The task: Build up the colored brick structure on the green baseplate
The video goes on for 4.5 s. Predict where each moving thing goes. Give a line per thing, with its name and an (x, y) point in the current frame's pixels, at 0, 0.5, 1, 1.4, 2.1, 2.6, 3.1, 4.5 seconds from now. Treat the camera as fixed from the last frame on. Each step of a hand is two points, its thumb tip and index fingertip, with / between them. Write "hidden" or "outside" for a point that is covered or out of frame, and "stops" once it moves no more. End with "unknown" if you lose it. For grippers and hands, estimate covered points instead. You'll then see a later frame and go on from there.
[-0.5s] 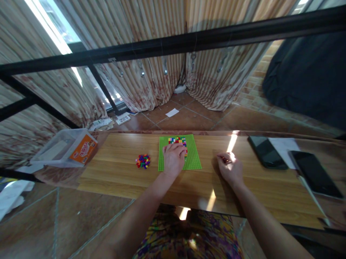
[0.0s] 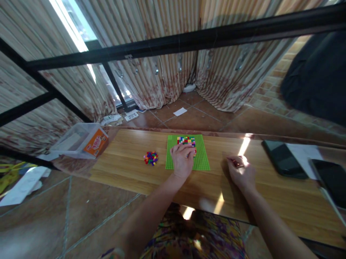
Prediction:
green baseplate with colored brick structure: (187, 152) (187, 152) (187, 152) (187, 152) (187, 152) (188, 149) (186, 148) (181, 171)
left hand: (194, 150)/(196, 151) (193, 150)/(194, 150) (192, 150)/(193, 151) (192, 148)/(193, 151) (194, 150)/(196, 151) (192, 150)/(196, 146) (191, 147)/(190, 139) (199, 158)/(190, 159)

